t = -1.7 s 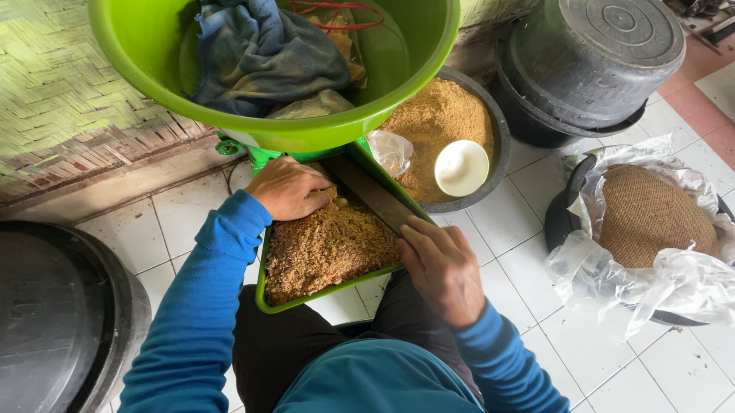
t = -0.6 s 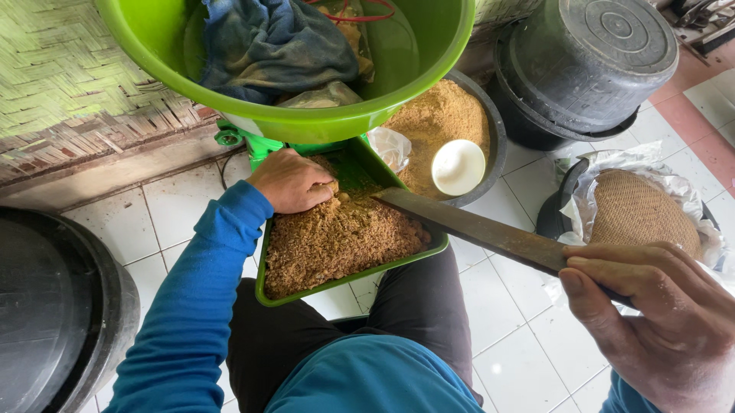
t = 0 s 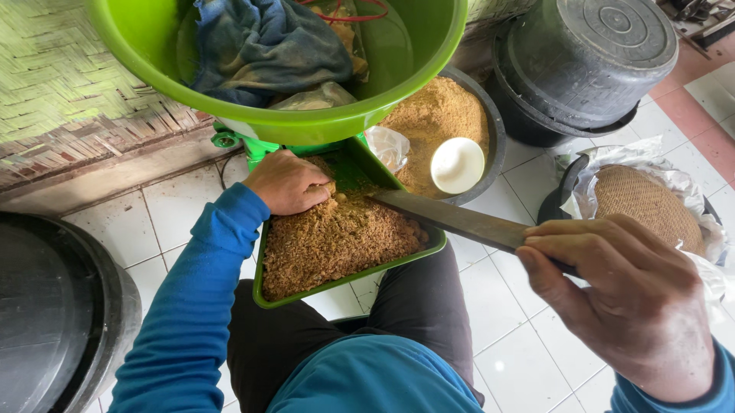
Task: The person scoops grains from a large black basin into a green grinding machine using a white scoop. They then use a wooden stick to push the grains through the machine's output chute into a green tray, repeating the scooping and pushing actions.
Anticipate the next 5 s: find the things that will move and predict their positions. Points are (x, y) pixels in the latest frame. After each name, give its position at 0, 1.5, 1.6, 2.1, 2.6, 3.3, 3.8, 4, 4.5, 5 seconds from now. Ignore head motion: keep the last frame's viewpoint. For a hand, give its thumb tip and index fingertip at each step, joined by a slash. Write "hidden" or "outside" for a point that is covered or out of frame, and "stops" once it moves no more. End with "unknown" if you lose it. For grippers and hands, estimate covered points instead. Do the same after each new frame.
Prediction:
long flat brown stick: (473, 225) (472, 226) (456, 221) (452, 217) (464, 217) (451, 223) (445, 233) (418, 232) (433, 246) (405, 221)
right hand: (528, 261)/(550, 250) (517, 252)/(544, 243) (500, 257)/(526, 248) (506, 249)/(528, 245) (523, 244)/(554, 237) (553, 261)/(544, 264) (549, 279)/(540, 273) (517, 296)/(518, 282) (478, 304)/(498, 303) (433, 271)/(451, 269)

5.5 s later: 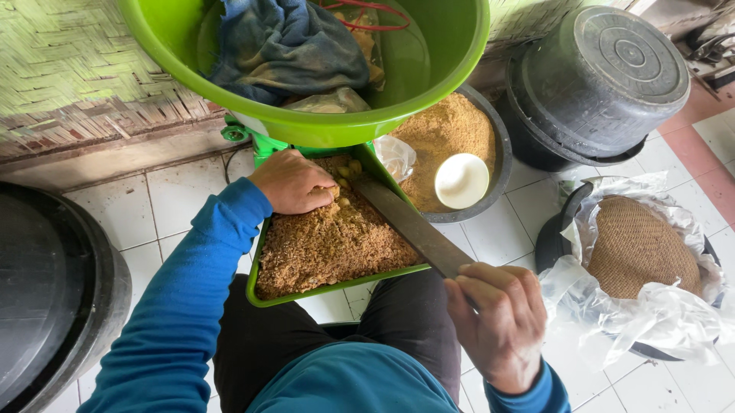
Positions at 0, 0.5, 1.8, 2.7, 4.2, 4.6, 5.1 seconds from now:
long flat brown stick: (419, 233) (398, 215) (420, 238) (379, 203) (412, 219) (441, 224) (431, 233)
right hand: (444, 274)/(467, 277) (418, 260)/(434, 254) (466, 287)/(477, 279) (395, 246)/(398, 232) (447, 266)/(456, 253) (510, 274)/(524, 266) (498, 277)/(511, 264)

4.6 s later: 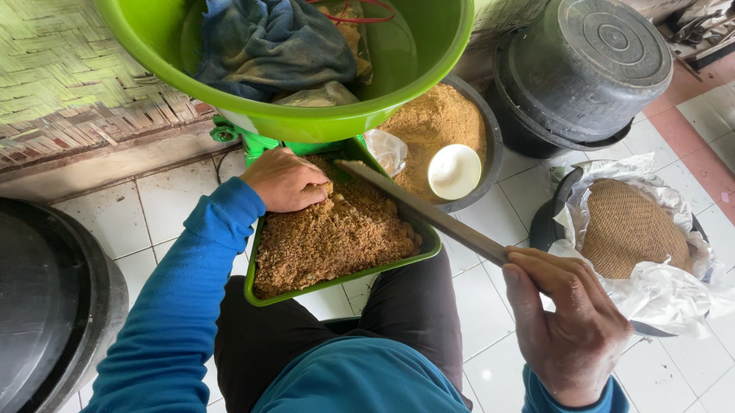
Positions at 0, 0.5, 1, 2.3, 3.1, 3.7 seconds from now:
long flat brown stick: (434, 216) (425, 226) (418, 217) (414, 195) (412, 192) (428, 186)
left hand: (326, 193)/(324, 188) (321, 191)/(311, 194) (322, 193)/(319, 191) (318, 195)/(319, 183) stops
right hand: (504, 262)/(517, 254) (493, 266)/(506, 253) (468, 272)/(485, 257) (436, 238)/(429, 233) (432, 237)/(425, 231) (464, 246)/(458, 234)

